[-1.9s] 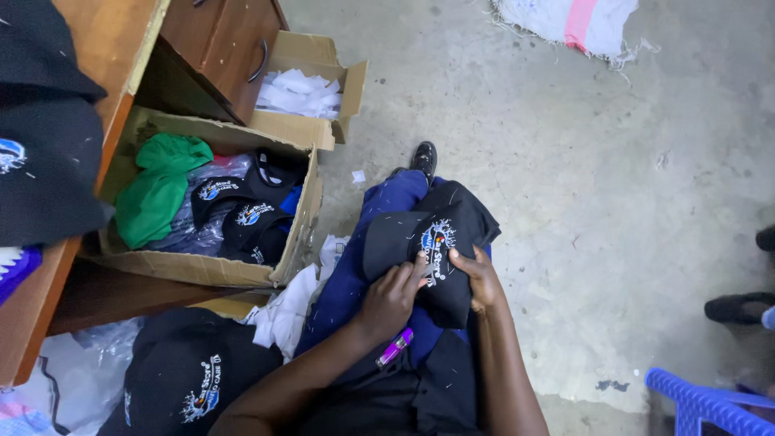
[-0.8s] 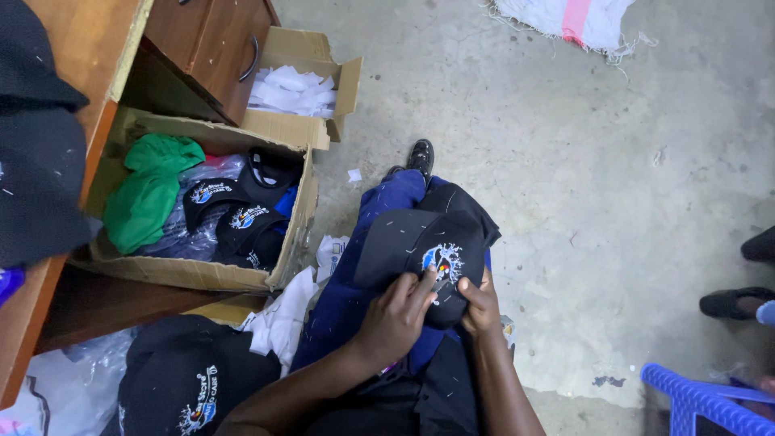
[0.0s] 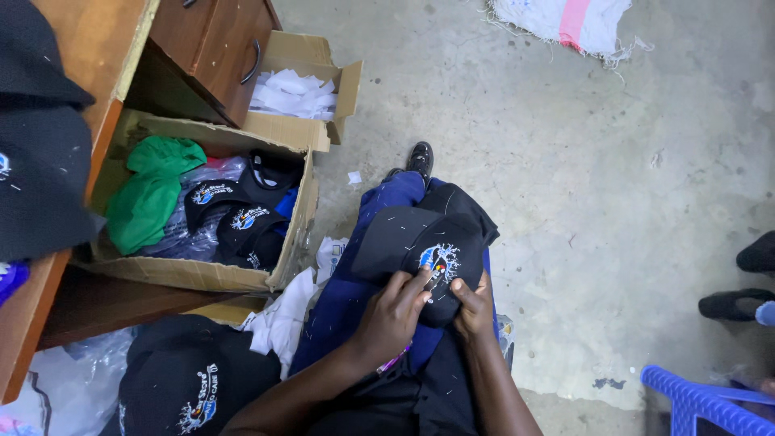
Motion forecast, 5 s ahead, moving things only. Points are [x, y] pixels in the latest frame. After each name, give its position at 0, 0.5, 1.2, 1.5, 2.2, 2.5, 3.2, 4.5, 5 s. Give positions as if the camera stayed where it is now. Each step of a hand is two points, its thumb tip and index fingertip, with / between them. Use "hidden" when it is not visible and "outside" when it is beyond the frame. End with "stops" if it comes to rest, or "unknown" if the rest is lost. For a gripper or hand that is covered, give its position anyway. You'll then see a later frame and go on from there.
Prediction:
right hand: [453, 288]/[458, 264] [450, 289]/[456, 265] [449, 287]/[454, 268] [447, 287]/[452, 268] [451, 287]/[457, 267] [452, 290]/[459, 265] [453, 290]/[458, 270] [450, 297]/[452, 278] [450, 299]/[450, 280]

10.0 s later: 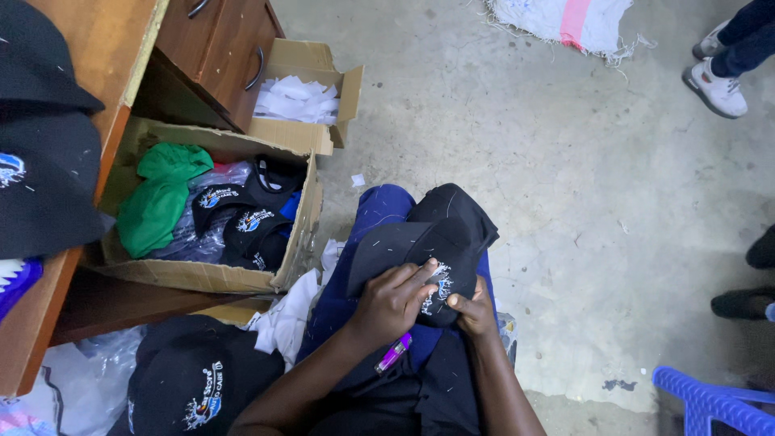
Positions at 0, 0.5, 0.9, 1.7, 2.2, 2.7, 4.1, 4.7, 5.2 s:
left hand: [437, 292]/[441, 270] [436, 291]/[446, 273] [435, 292]/[441, 272] [435, 291]/[441, 271] [433, 289]/[437, 269] [434, 292]/[435, 272] [425, 303]/[432, 274] [424, 301]/[437, 283] [423, 294]/[437, 275]
right hand: [446, 303]/[446, 288] [447, 303]/[445, 288] [446, 302]/[445, 289] [446, 305]/[445, 291] [446, 303]/[447, 288] [447, 304]/[446, 285] [462, 280]/[452, 268] [458, 276]/[454, 276] [454, 278]/[456, 271]

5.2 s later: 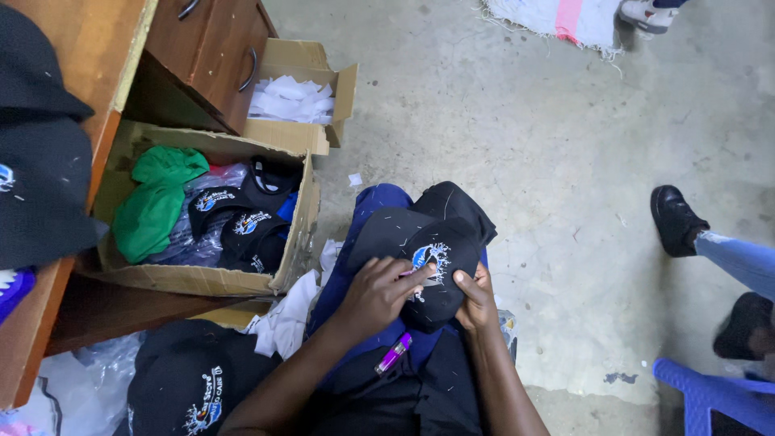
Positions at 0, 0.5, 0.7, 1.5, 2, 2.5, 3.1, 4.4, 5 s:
pink thread snips: [415, 279] [409, 272] [409, 271] [409, 272] [408, 272] [408, 273] [409, 273] [434, 295] [432, 299]
left hand: [422, 294]/[436, 274] [414, 289]/[433, 272] [414, 289]/[432, 272] [417, 289]/[433, 271] [414, 286]/[434, 275] [417, 289]/[431, 275] [415, 287]/[430, 273] [432, 314]/[433, 286] [431, 318]/[435, 291]
right hand: [453, 277]/[456, 269] [458, 271]/[451, 268] [459, 270]/[451, 267] [459, 266]/[451, 268] [455, 272]/[449, 271] [454, 275]/[451, 271] [455, 275]/[450, 271] [462, 290]/[460, 260] [462, 291]/[459, 259]

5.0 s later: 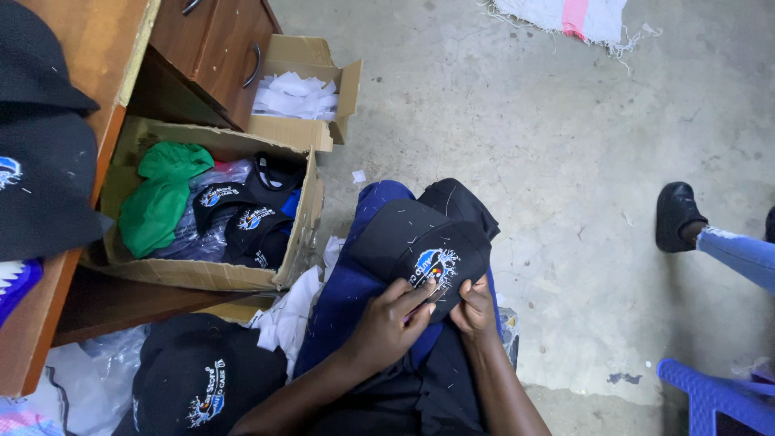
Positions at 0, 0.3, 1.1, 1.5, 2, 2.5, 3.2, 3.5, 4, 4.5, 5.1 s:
pink thread snips: [434, 297] [433, 293] [425, 290] stops
left hand: [432, 316]/[437, 289] [434, 314]/[434, 285] [426, 309]/[423, 281] [431, 308]/[433, 283] [431, 309]/[432, 283] [429, 300]/[432, 279] [431, 308]/[438, 286] [431, 305]/[438, 287] [429, 307]/[435, 290] [432, 305]/[438, 287] [430, 300]/[434, 278]

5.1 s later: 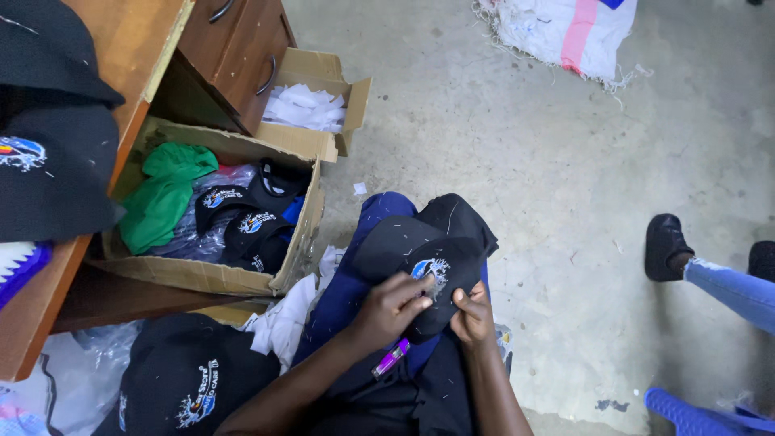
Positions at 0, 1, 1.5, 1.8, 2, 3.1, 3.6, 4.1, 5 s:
black cap with embroidered logo: [421, 265] [408, 261] [469, 264] [475, 243] [433, 269] [438, 279] [438, 276] [396, 265] [434, 279]
pink thread snips: [429, 296] [456, 286] [502, 305] [502, 292] [472, 307] [483, 306] [480, 308] [439, 320] [465, 312]
blue scrub brush with white bristles: [21, 266] [21, 266] [21, 266] [21, 266] outside [350, 307] [347, 318] [416, 300] [408, 220]
left hand: [432, 307]/[437, 286] [449, 316]/[446, 283] [438, 317]/[434, 316] [399, 314]/[406, 326] [122, 274]/[51, 254] [350, 259]/[369, 256] [353, 313]/[347, 309] [410, 330]/[417, 293] [409, 243]/[410, 209]
right hand: [454, 295]/[454, 280] [450, 285]/[455, 282] [507, 292]/[514, 275] [522, 277]/[514, 251] [482, 286]/[477, 274] [488, 287]/[487, 280] [485, 288]/[485, 279] [453, 295]/[458, 279] [460, 298]/[462, 286]

